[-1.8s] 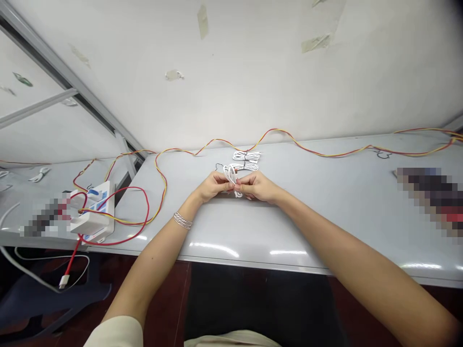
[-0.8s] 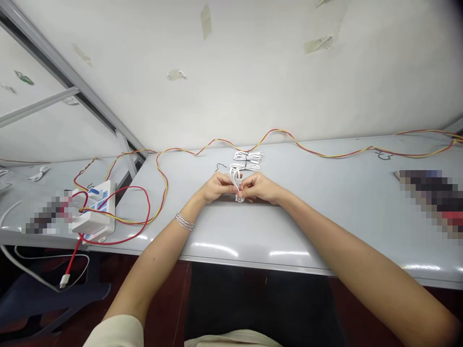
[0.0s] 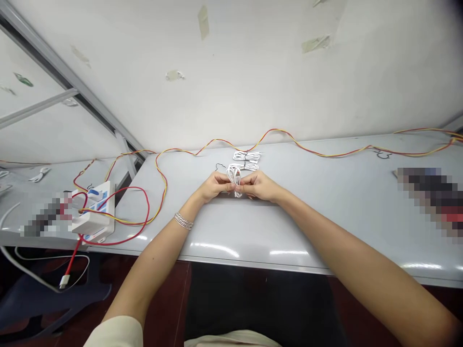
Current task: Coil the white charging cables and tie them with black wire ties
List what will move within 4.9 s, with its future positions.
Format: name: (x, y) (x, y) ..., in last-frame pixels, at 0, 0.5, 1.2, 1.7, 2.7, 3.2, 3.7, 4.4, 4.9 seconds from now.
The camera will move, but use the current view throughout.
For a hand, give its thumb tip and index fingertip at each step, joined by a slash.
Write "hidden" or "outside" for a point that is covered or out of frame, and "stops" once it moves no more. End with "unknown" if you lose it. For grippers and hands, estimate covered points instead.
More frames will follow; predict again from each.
right hand: (233, 188)/(243, 196) (232, 186)/(233, 194) (231, 190)/(232, 193) (232, 189)/(235, 195) (235, 188)/(238, 193) (231, 187)/(238, 192) (230, 192)/(241, 193) (231, 189)/(235, 193) (231, 189)/(233, 193)

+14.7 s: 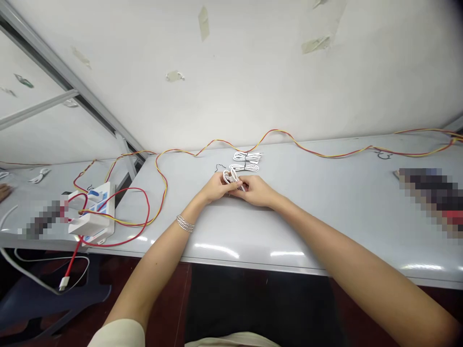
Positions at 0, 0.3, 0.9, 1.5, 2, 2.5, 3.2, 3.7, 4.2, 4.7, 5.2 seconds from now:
white charging cable: (232, 177) (232, 178) (232, 177) (232, 175) (231, 172) (233, 174) (231, 173) (235, 169) (232, 173) (204, 157) (202, 159)
left hand: (243, 183)/(240, 186) (244, 183)/(241, 186) (244, 183)/(240, 187) (239, 179)/(242, 179) (241, 177)/(239, 175) (240, 178)/(241, 177) (238, 174)/(236, 175) (240, 175)/(237, 184) (238, 183)/(236, 180) (213, 156)/(214, 162) (210, 162)/(209, 165)
right hand: (230, 192)/(234, 193) (230, 193)/(234, 193) (230, 191)/(234, 193) (230, 187)/(231, 187) (233, 183)/(231, 187) (230, 187)/(232, 189) (229, 185)/(233, 190) (235, 178)/(232, 186) (233, 187)/(228, 180) (235, 188)/(233, 175) (240, 182)/(239, 173)

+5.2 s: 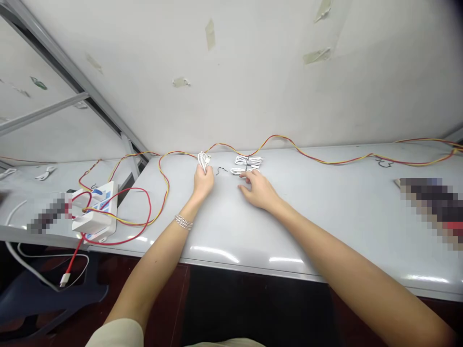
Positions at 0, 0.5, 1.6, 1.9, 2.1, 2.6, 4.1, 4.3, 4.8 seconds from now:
white charging cable: (204, 162) (216, 169) (228, 171) (223, 166) (224, 167) (233, 175) (232, 175) stops
black wire tie: (221, 170) hidden (241, 174) (236, 176) (235, 176) (231, 179) stops
left hand: (212, 165)/(211, 168) (217, 174)/(216, 175) (234, 177)/(235, 175) (228, 170)/(229, 172) (231, 170)/(229, 175) (235, 178)/(231, 183) (230, 171)/(227, 184) (230, 170)/(227, 184) (229, 170)/(230, 181)
right hand: (241, 185)/(240, 177) (240, 186)/(239, 179) (240, 177)/(240, 179) (240, 178)/(242, 181) (235, 181)/(241, 184) (231, 185)/(237, 188) (231, 186)/(231, 188) (232, 183)/(230, 187) (234, 184)/(236, 185)

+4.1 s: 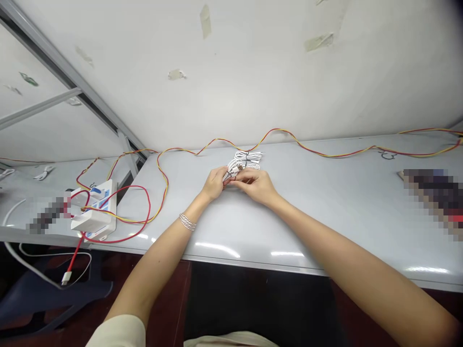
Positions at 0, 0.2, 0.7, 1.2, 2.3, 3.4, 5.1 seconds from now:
right hand: (231, 182)/(231, 184) (232, 179)/(230, 183) (234, 179)/(236, 180) (235, 179)/(238, 182) (235, 176)/(237, 178) (237, 173)/(239, 177) unknown

